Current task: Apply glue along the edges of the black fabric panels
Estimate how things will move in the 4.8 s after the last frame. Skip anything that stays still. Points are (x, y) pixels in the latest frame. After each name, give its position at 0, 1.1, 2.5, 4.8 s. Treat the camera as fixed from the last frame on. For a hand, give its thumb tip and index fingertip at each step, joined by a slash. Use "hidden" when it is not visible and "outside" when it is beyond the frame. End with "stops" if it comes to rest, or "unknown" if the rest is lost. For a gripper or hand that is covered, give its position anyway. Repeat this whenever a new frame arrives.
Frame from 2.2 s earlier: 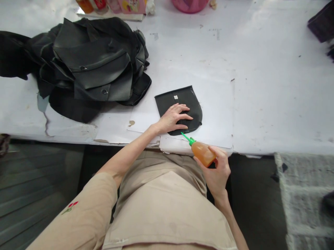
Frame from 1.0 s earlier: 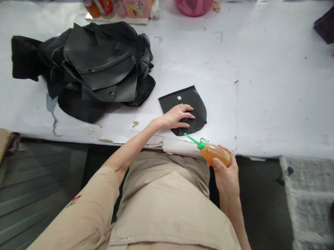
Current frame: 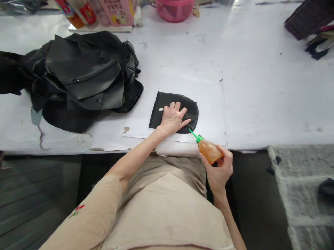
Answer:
orange glue bottle with green nozzle: (209, 151) (202, 153) (171, 145) hidden
black fabric panel: (174, 112) (176, 114) (176, 114) (172, 38)
left hand: (190, 121)/(186, 112) (191, 121)/(185, 112) (155, 118)/(153, 118) (178, 57)/(176, 52)
right hand: (201, 154)/(217, 146) (196, 156)/(210, 149) (168, 151)/(175, 139) unknown

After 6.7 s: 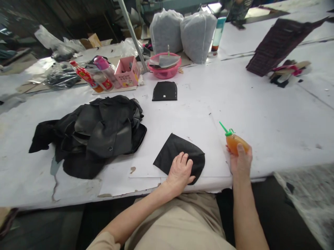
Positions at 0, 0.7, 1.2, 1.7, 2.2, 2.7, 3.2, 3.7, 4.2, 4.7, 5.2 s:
orange glue bottle with green nozzle: (236, 143) (235, 143) (235, 142) (235, 143) (234, 144) (216, 146) (209, 142) (208, 141) (209, 144) (210, 148) (213, 156)
black fabric panel: (178, 157) (169, 151) (172, 152) (170, 152) (175, 154) stops
left hand: (194, 176)/(191, 162) (133, 135)/(130, 130) (162, 148)/(162, 149) (163, 133)/(163, 136) (178, 135)/(178, 134) (187, 149)/(185, 136) stops
right hand: (239, 143)/(241, 142) (238, 143)/(242, 142) (237, 143)/(241, 141) (238, 143)/(241, 142) (235, 143)/(240, 141) (212, 150)/(222, 140) (204, 145)/(213, 135) (202, 146)/(209, 134) (203, 148)/(210, 136) (205, 152)/(212, 140) (207, 160)/(214, 147)

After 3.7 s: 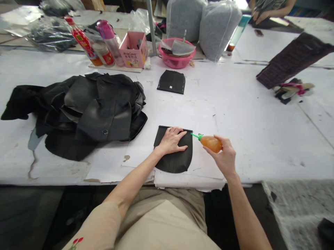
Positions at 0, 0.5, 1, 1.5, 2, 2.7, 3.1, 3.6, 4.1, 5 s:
orange glue bottle with green nozzle: (211, 143) (211, 145) (212, 150) (213, 158) (214, 166) (214, 178) (213, 181) (211, 187) (210, 187) (218, 185)
left hand: (186, 147)/(187, 133) (186, 147)/(187, 133) (186, 147)/(187, 133) (186, 147)/(187, 134) (186, 146)/(186, 134) (186, 147)/(186, 134) (185, 154)/(188, 145) (181, 167)/(183, 163) (181, 167)/(183, 163) (190, 157)/(188, 153)
right hand: (204, 146)/(214, 136) (204, 148)/(214, 138) (206, 153)/(215, 142) (207, 161)/(216, 150) (208, 169)/(217, 158) (209, 181)/(218, 170) (207, 185)/(217, 173) (205, 191)/(215, 179) (204, 193)/(215, 179) (211, 189)/(224, 179)

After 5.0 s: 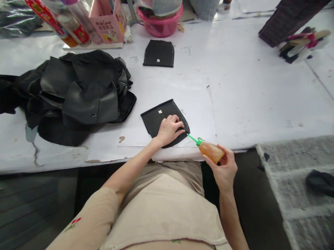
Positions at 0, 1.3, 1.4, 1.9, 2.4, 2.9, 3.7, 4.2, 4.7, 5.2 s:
orange glue bottle with green nozzle: (211, 151) (202, 154) (201, 155) (199, 156) (194, 158) (189, 158) (209, 155) (202, 153) (204, 153) (204, 155)
left hand: (184, 131)/(182, 128) (184, 129)/(182, 126) (185, 128)/(183, 125) (181, 133)/(182, 125) (173, 138)/(176, 130) (172, 137)/(175, 130) (180, 129)/(179, 122) (183, 127)/(180, 119) stops
right hand: (204, 155)/(217, 145) (196, 159)/(208, 148) (195, 159)/(207, 149) (194, 161)/(205, 150) (189, 163)/(199, 152) (185, 163)/(194, 151) (204, 157)/(217, 149) (195, 156)/(209, 147) stops

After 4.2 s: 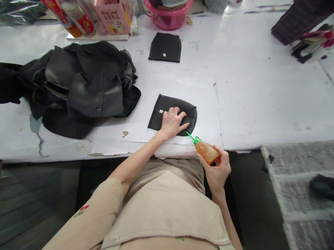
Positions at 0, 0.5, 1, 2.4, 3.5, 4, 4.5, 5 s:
orange glue bottle with green nozzle: (207, 151) (208, 152) (209, 153) (187, 150) (168, 144) (204, 143) (213, 153) (220, 154)
left hand: (188, 124)/(185, 116) (188, 125)/(185, 117) (188, 125)/(185, 117) (158, 120)/(158, 116) (152, 123)/(151, 126) (151, 122)/(150, 126) (154, 123)/(150, 125) (157, 118)/(153, 118)
right hand: (199, 154)/(214, 146) (201, 155)/(216, 147) (200, 155)/(215, 147) (181, 155)/(192, 144) (164, 148)/(170, 136) (199, 145)/(211, 138) (204, 155)/(220, 148) (213, 157)/(230, 150)

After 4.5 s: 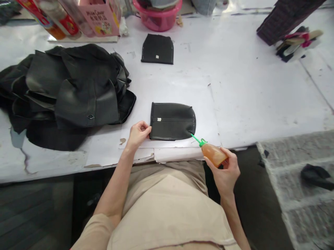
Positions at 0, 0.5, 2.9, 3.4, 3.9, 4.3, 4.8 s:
orange glue bottle with green nozzle: (213, 154) (220, 155) hidden hidden (243, 119) (219, 126) (226, 156)
black fabric panel: (173, 122) (173, 121) (192, 43) stops
black fabric panel: (88, 97) (88, 97) (88, 97) (96, 98) (113, 129) (163, 131) (165, 130)
left hand: (152, 127)/(148, 130) (155, 123)/(151, 122) (199, 87)/(200, 85) (110, 110)/(108, 103) (98, 107)/(117, 112) (178, 120)/(186, 116) (165, 132)/(167, 120)
right hand: (205, 157)/(220, 148) (215, 158)/(229, 149) unknown

